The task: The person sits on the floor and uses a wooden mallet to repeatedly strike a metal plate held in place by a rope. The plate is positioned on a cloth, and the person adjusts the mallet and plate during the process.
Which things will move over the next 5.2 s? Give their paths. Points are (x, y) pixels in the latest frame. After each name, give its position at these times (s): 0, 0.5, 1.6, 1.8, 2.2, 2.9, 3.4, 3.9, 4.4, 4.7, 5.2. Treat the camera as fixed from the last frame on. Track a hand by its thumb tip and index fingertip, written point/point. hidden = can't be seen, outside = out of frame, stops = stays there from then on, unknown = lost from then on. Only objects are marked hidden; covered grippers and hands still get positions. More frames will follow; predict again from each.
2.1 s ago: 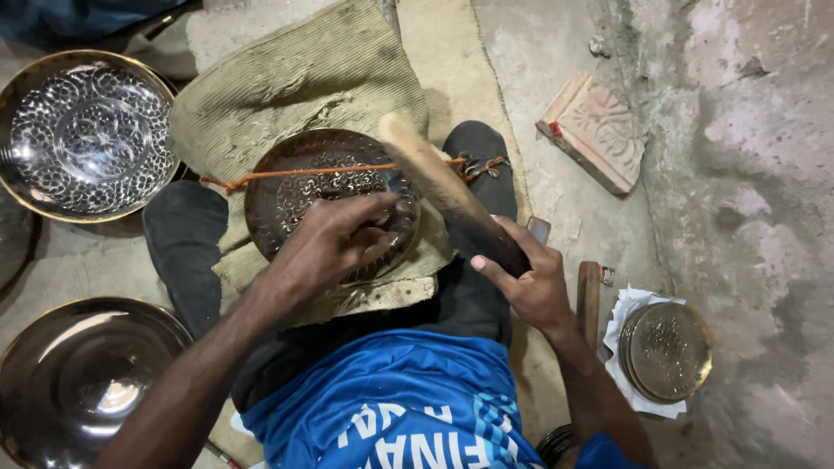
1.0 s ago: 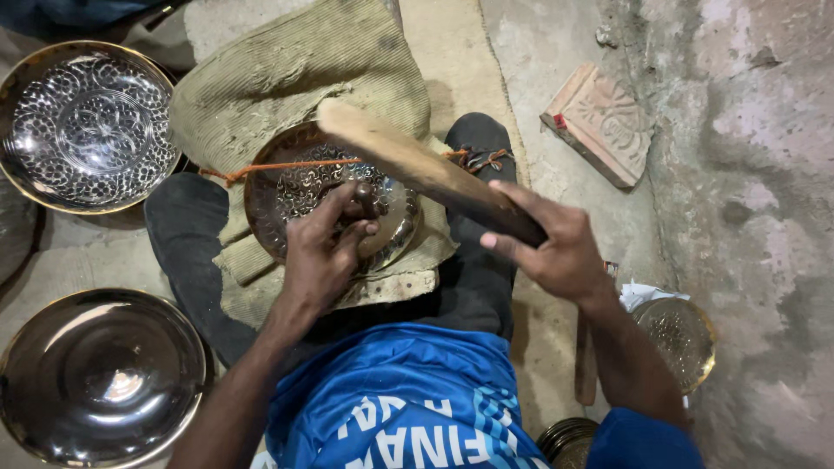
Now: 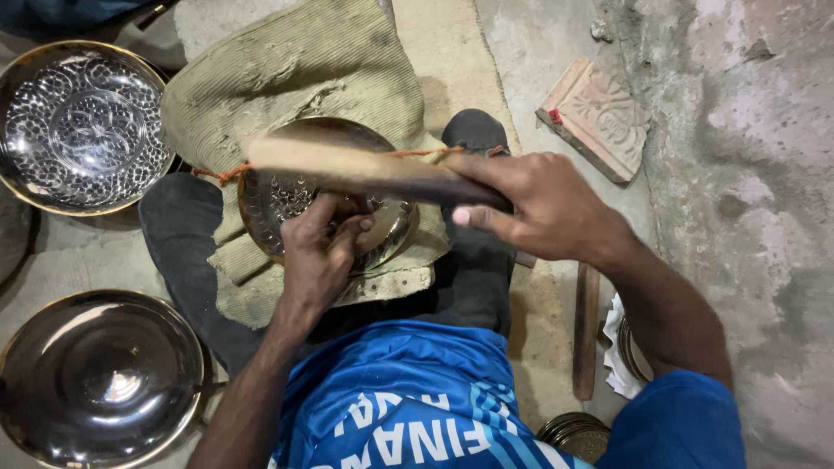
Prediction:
wooden mallet stick: (380, 175) (385, 176) (404, 176) (470, 130) (463, 172) (476, 176) (432, 198) (473, 187) (447, 202) (455, 178) (514, 147)
small metal punch: (361, 205) (365, 206) (359, 202) (366, 191) (378, 193) (386, 194) (384, 199) (390, 197) (392, 194) (391, 187) (391, 182)
left hand: (359, 216)/(362, 202) (364, 215)/(367, 192) (357, 208)/(363, 204) (363, 214)/(372, 173) (366, 223)/(385, 175) (361, 221)/(390, 178) (369, 218)/(398, 181) (350, 221)/(395, 183) (353, 212)/(398, 184) (372, 210)/(399, 178) (380, 208)/(392, 167)
right hand: (454, 211)/(444, 151) (465, 214)/(452, 160) (481, 234)/(479, 180) (479, 236)/(490, 199) (471, 261)/(480, 241) (467, 259)/(491, 214) (462, 276)/(476, 240) (473, 275)/(484, 240) (469, 273)/(480, 229) (473, 275)/(485, 248) (490, 223)/(505, 197)

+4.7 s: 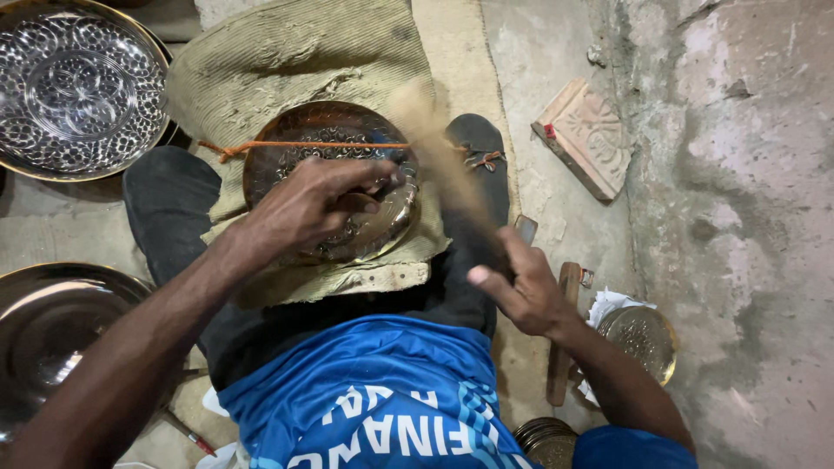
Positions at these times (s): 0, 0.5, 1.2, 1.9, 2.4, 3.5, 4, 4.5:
wooden mallet stick: (452, 180) (511, 155) (494, 113) (495, 131) (508, 107) (415, 157) (426, 130) (485, 70)
small metal punch: (388, 182) (389, 177) (383, 174) (383, 174) (383, 172) (377, 182) (359, 173) (365, 171)
left hand: (366, 203)/(397, 174) (375, 202)/(392, 162) (371, 199)/(381, 158) (359, 194)/(384, 159) (355, 195)/(381, 158) (364, 200)/(380, 171) (347, 195)/(361, 152) (349, 197)/(365, 148)
right hand: (463, 276)/(475, 250) (481, 227)/(498, 203) (485, 179)/(497, 157) (487, 181)/(493, 165) (477, 188)/(486, 169) (486, 207)/(490, 168) (482, 176)/(480, 134) (455, 140)/(459, 117)

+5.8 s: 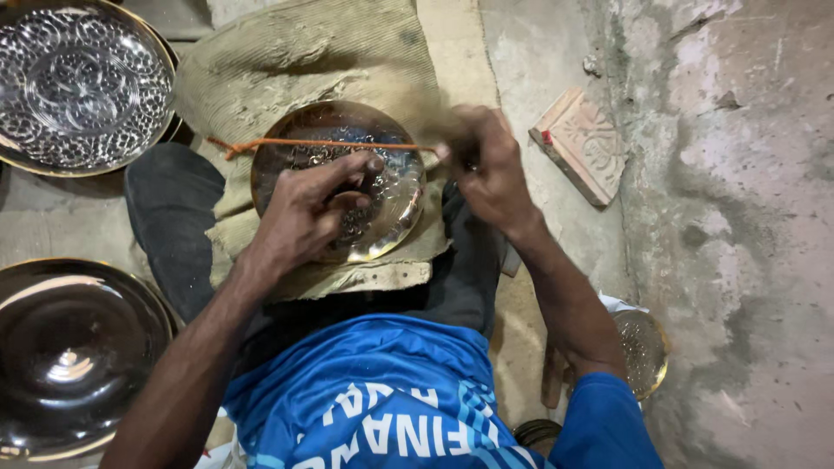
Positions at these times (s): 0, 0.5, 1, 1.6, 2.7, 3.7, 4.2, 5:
wooden mallet stick: (437, 120) (463, 78) (397, 116) (490, 76) (480, 72) (487, 103) (482, 167) (472, 214)
small metal punch: (370, 172) (370, 170) (364, 165) (373, 165) (379, 165) (376, 160) (411, 185) (421, 198)
left hand: (357, 197)/(378, 152) (341, 195)/(370, 150) (360, 183)/(370, 142) (362, 187)/(375, 143) (356, 187)/(381, 147) (352, 181)/(380, 135) (381, 187)/(429, 174) (385, 199)/(440, 182)
right hand: (438, 154)/(453, 112) (450, 157)/(455, 114) (481, 161)/(464, 116) (453, 136)/(471, 103) (456, 141)/(464, 122) (469, 153)/(482, 116) (457, 234)/(484, 203) (453, 296)/(459, 278)

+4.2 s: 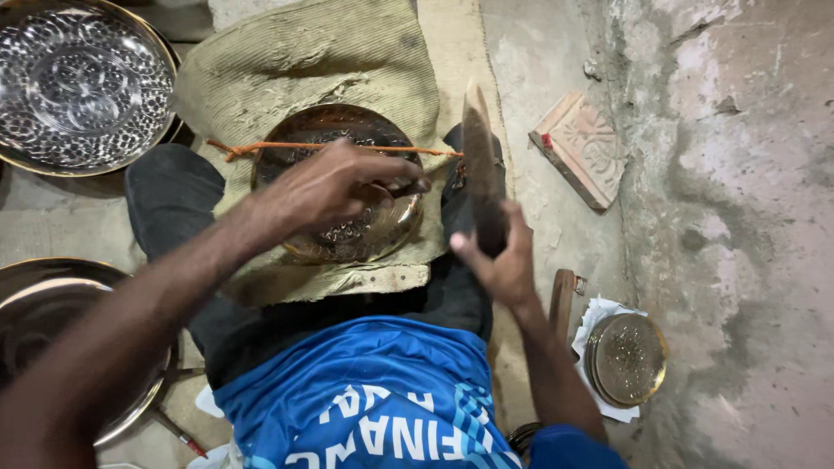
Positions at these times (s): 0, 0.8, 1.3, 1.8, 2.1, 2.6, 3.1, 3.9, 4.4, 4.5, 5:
wooden mallet stick: (482, 169) (472, 216) (504, 265) (460, 223) (494, 253) (473, 233) (493, 254) (458, 233) (513, 161) (496, 164) (485, 140)
small metal punch: (410, 188) (421, 200) (424, 200) (421, 201) (423, 201) (423, 201) (426, 200) (421, 204) (337, 175) (358, 185) (387, 190)
left hand: (381, 189)/(429, 177) (385, 201)/(440, 185) (385, 197)/(436, 188) (393, 196)/(433, 196) (389, 202)/(439, 188) (385, 199)/(439, 188) (395, 195)/(442, 189) (381, 192)/(438, 196) (362, 205)/(347, 157) (370, 214)/(368, 172) (382, 218)/(391, 178)
right hand: (456, 237)/(484, 206) (452, 298)/(458, 280) (454, 299)/(474, 277) (452, 303)/(461, 273) (452, 304)/(458, 280) (451, 303)/(456, 291) (453, 303)/(460, 280) (449, 306)/(452, 292) (463, 236)/(486, 211) (462, 225)/(486, 195) (483, 204)/(481, 163)

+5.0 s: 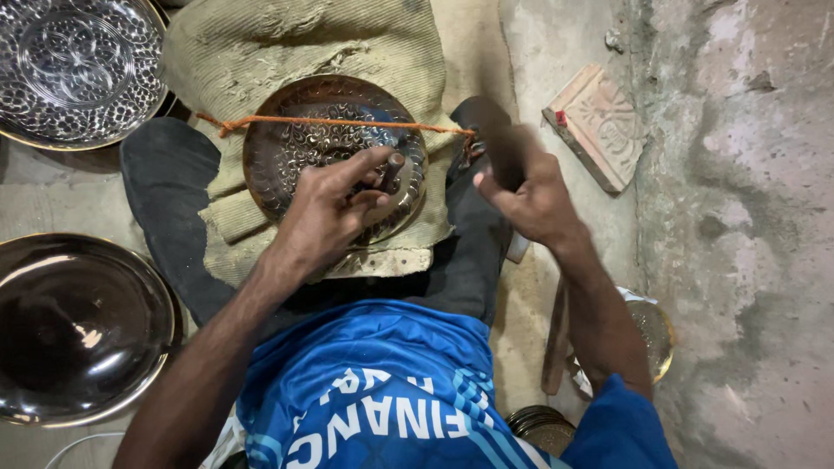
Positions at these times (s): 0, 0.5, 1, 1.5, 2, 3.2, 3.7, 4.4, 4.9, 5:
wooden mallet stick: (495, 117) (448, 150) (458, 74) (453, 61) (428, 86) (405, 156) (447, 158) (442, 171) (455, 134) (444, 116)
small metal punch: (391, 169) (393, 176) (369, 163) (368, 162) (367, 161) (356, 185) hidden hidden hidden hidden
left hand: (386, 198)/(395, 157) (385, 204)/(404, 170) (370, 189)/(365, 143) (361, 191)/(365, 150) (360, 188)/(363, 144) (361, 196)/(373, 167) (362, 439)/(401, 403) unknown
right hand: (491, 185)/(490, 142) (490, 195)/(502, 159) (477, 143)/(484, 93) (489, 124)/(471, 94) (480, 132)/(478, 102) (504, 180)/(481, 141) (470, 221)/(465, 177) (453, 231)/(453, 193) (430, 196)/(445, 176) (420, 180)/(437, 159)

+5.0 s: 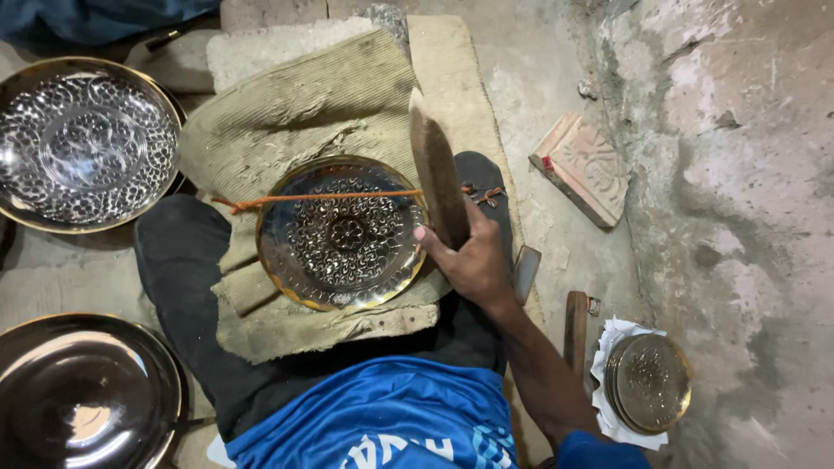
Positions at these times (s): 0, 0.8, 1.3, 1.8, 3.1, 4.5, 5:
wooden mallet stick: (438, 172) (484, 189) (425, 194) (321, 194) (319, 209) (359, 154) (385, 210)
metal punch with shiny head: hidden (311, 279) (337, 243) (327, 241) (324, 251) (351, 235) (346, 247)
left hand: outside/(402, 463) (332, 297)/(310, 252) (343, 263)/(346, 228) (337, 261)/(338, 228) (333, 264)/(339, 238) (345, 263)/(354, 216) (357, 261)/(355, 235)
right hand: (419, 233)/(434, 212) (448, 247)/(470, 224) (452, 257)/(468, 207) (442, 205)/(420, 177) (446, 223)/(415, 186) (452, 256)/(453, 189) (461, 269)/(451, 206)

